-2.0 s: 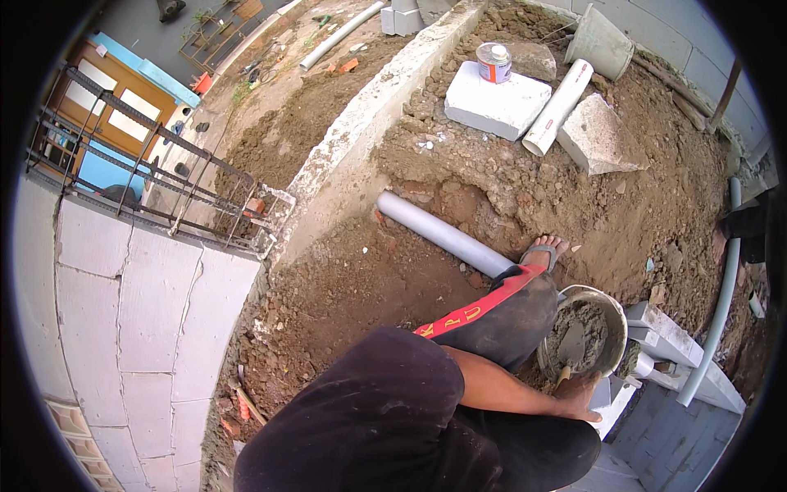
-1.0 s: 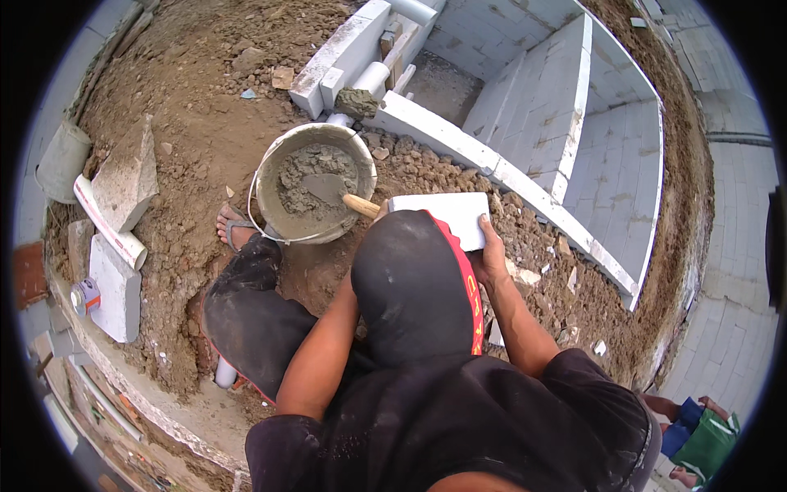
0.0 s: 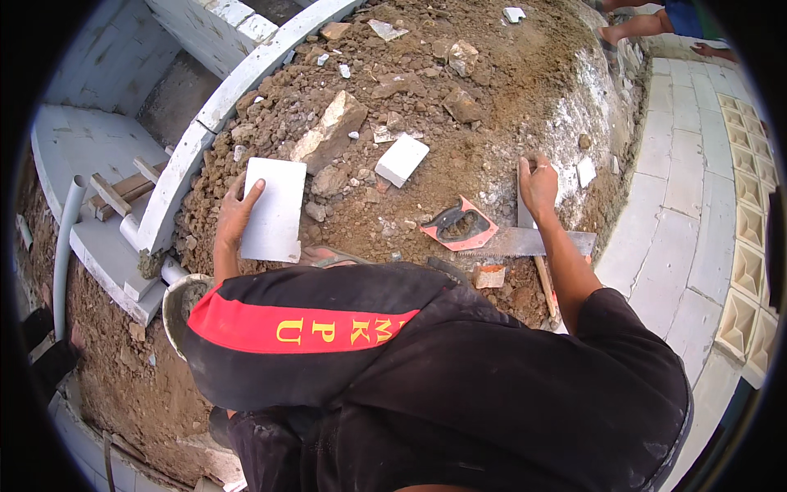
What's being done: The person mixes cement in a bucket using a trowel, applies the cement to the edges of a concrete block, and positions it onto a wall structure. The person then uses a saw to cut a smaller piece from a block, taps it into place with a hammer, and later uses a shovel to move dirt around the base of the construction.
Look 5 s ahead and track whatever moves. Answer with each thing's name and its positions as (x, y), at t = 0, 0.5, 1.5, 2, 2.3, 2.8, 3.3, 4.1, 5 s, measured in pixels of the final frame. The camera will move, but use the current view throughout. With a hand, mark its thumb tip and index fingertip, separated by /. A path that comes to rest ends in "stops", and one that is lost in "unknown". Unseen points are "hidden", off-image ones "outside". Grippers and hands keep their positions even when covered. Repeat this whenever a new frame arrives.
white lightweight concrete block: (273, 209) (238, 210) (119, 235) (128, 236) (130, 231) (128, 227) (127, 236) (276, 211) (270, 222)
left hand: (267, 181)/(257, 178) (196, 231)/(233, 217) (219, 385)/(188, 380) (223, 394)/(191, 387) (223, 395)/(192, 388) (223, 396)/(190, 390) (226, 398)/(194, 395) (275, 218)/(239, 185) (271, 226)/(249, 219)
right hand: (518, 164)/(522, 162) (360, 177)/(359, 145) (126, 232)/(102, 223) (135, 234)/(111, 225) (135, 228)/(116, 216) (138, 216)/(115, 211) (138, 223)/(115, 215) (280, 198)/(257, 194) (445, 243)/(451, 226)

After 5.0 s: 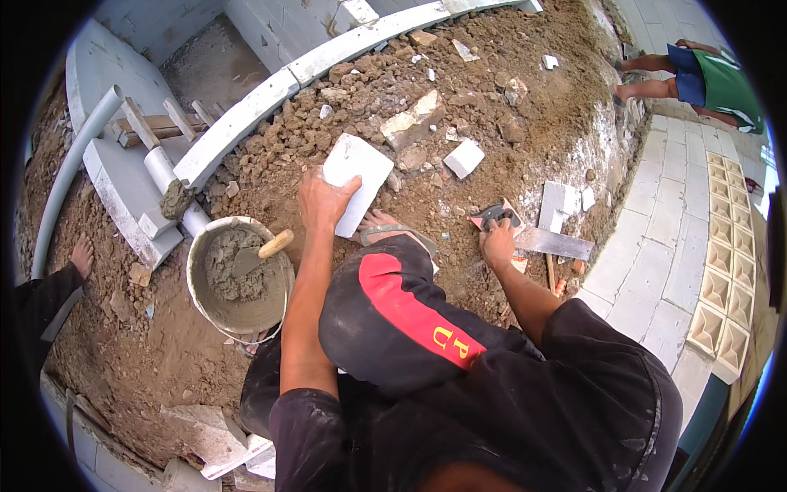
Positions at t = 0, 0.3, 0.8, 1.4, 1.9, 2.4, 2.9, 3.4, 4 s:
white lightweight concrete block: (355, 180) (344, 209) (366, 152) (393, 149) (391, 136) (390, 136) (392, 136) (393, 132) (383, 138)
hand saw with red handle: (529, 234) (574, 223) (571, 81) (510, 120) (496, 135) (480, 164) (485, 182) (487, 185) (514, 138)
left hand: (360, 183)/(330, 174) (355, 217)/(317, 205) (372, 161)/(332, 140) (402, 139)/(361, 129) (379, 126)/(358, 126) (382, 124)/(358, 129) (383, 124)/(361, 130) (382, 119)/(354, 125) (391, 173)/(356, 123)
right hand: (483, 236)/(490, 224) (572, 230)/(581, 233) (631, 105)/(623, 92) (515, 150)/(507, 139) (495, 184)/(491, 158) (505, 221)/(500, 196) (520, 240)/(515, 215) (515, 250)/(513, 224) (516, 213)/(518, 191)

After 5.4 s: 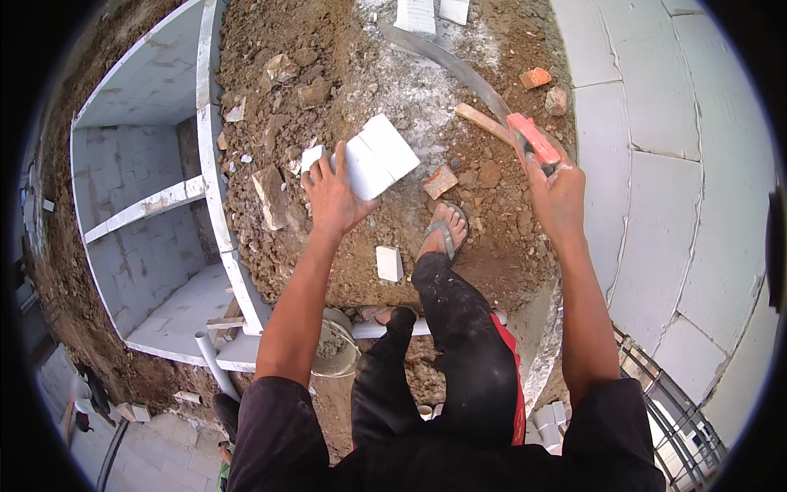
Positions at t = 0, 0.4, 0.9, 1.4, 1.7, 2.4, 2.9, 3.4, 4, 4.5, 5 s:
white lightweight concrete block: (373, 157) (399, 83) (403, 86) (406, 85) (402, 89) (395, 90) (403, 87) (405, 82) (392, 87) (398, 85) (370, 81)
hand saw with red handle: (489, 98) (471, 104) (452, 103) (427, 82) (442, 128) (445, 142) (443, 126) (424, 93) (440, 148) (457, 154) (457, 141)
left hand: (375, 200)/(343, 140) (403, 95)/(367, 68) (388, 72)/(372, 67) (395, 71)/(378, 68) (391, 72)/(373, 67) (382, 76)/(364, 70) (388, 74)/(370, 68) (391, 72)/(373, 67) (377, 71)/(360, 66) (380, 70)/(361, 67) (353, 72)/(334, 72)
right hand: (524, 172)/(528, 152) (485, 181)/(495, 155) (468, 175)/(471, 149) (458, 163)/(461, 138) (471, 220)/(474, 191) (469, 236)/(474, 209) (467, 202)/(468, 179) (453, 172)/(455, 147) (479, 238)/(481, 210) (491, 250)/(493, 223) (489, 230)/(491, 204)

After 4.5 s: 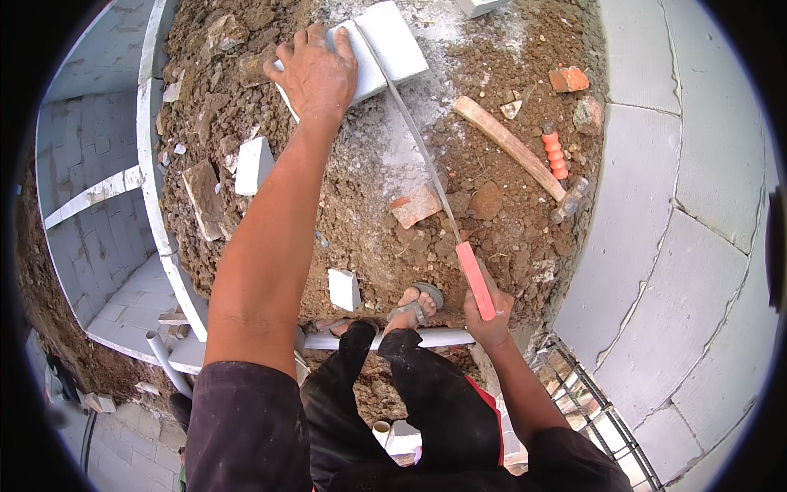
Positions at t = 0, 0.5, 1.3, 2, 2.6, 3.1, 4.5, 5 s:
white lightweight concrete block: (362, 61) (319, 53) (327, 92) (303, 359) (216, 382) (210, 349) (221, 350) (219, 352)
hand saw with red handle: (440, 191) (444, 175) (412, 164) (337, 269) (337, 269) (337, 269) (337, 269) (444, 140)
left hand: (336, 39)/(313, 34) (296, 42)/(274, 42) (343, 92)/(308, 75) (292, 377)/(291, 356) (230, 391)/(208, 389) (222, 358)/(201, 356) (214, 363)/(223, 379) (215, 363)/(220, 368)
right hand: (468, 298)/(474, 266) (469, 277)/(476, 243) (467, 232)/(477, 200) (390, 317)/(387, 276) (297, 307)/(270, 278) (239, 179)/(221, 163) (625, 148)/(620, 148) (496, 184)/(539, 168)

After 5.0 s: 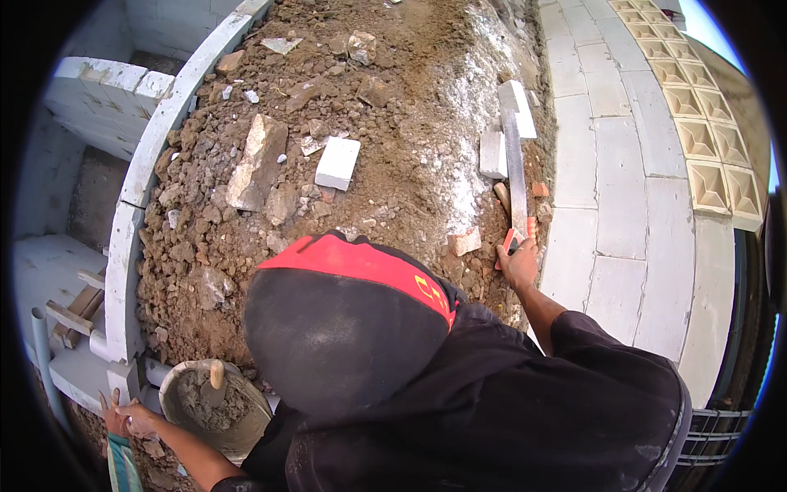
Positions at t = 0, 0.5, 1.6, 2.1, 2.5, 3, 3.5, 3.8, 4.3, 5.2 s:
white lightweight concrete block: (123, 380) (136, 360) (136, 360) (136, 360) (136, 360) (136, 360) (136, 360) (134, 367) (136, 362) (135, 369)
hand saw with red handle: (516, 197) (357, 159) stops
hammer with wooden handle: (504, 200) (543, 194) (560, 81) (101, 265) (115, 364) (119, 356) (129, 357) (120, 351) (124, 347) (126, 346)
left hand: (116, 392)/(118, 402) (136, 432)/(149, 434) outside outside outside outside (161, 441)/(168, 439) (136, 387)/(149, 383) (137, 375)/(152, 382) (137, 376)/(148, 377)
right hand: (507, 244)/(533, 236) (530, 191)/(529, 205) (548, 71)/(546, 69) (166, 274)/(136, 255) (142, 350)/(142, 339) (138, 344)/(130, 330) (144, 338)/(136, 324) (136, 339)/(129, 323) (139, 333)/(133, 316) (143, 337)/(139, 318)

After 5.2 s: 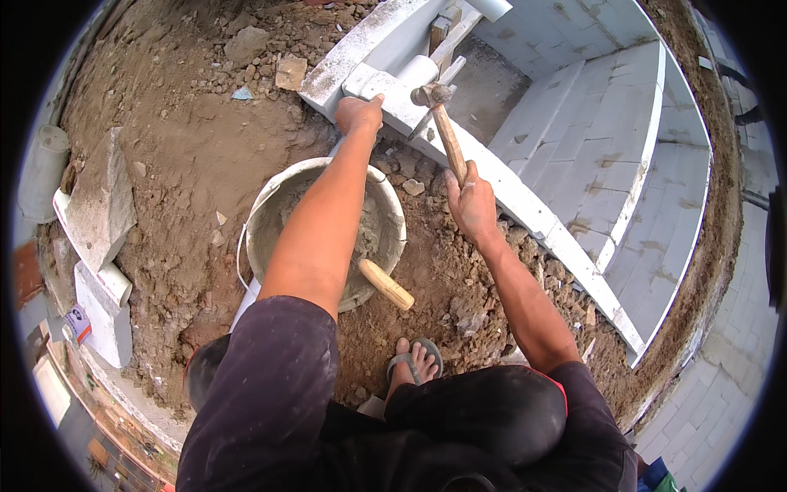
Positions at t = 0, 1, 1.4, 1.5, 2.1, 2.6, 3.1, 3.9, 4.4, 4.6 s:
hammer with wooden handle: (446, 135) (443, 134) (543, 390) (533, 410) hidden hidden hidden hidden hidden hidden
trowel with wooden handle: (366, 267) (366, 267) (366, 267) (366, 267) (365, 251) (348, 220) (336, 238) (390, 236) (367, 268) (439, 262)
left hand: (382, 96)/(372, 110) (379, 98)/(355, 104) (316, 94)/(290, 106) (300, 104)/(273, 108) (245, 285)/(212, 242) (228, 310)/(189, 260) (212, 307)/(174, 257) (217, 323)/(182, 277) (230, 300)/(204, 259) (260, 199)/(252, 167)
right hand: (448, 173)/(463, 175) (462, 187)/(474, 185) (533, 405)/(544, 404) (526, 426)/(536, 426) (382, 261)/(384, 248) (389, 227)/(388, 217) (375, 240)/(383, 229) (403, 237)/(413, 234) (394, 280)/(387, 276) (458, 296)/(449, 278)

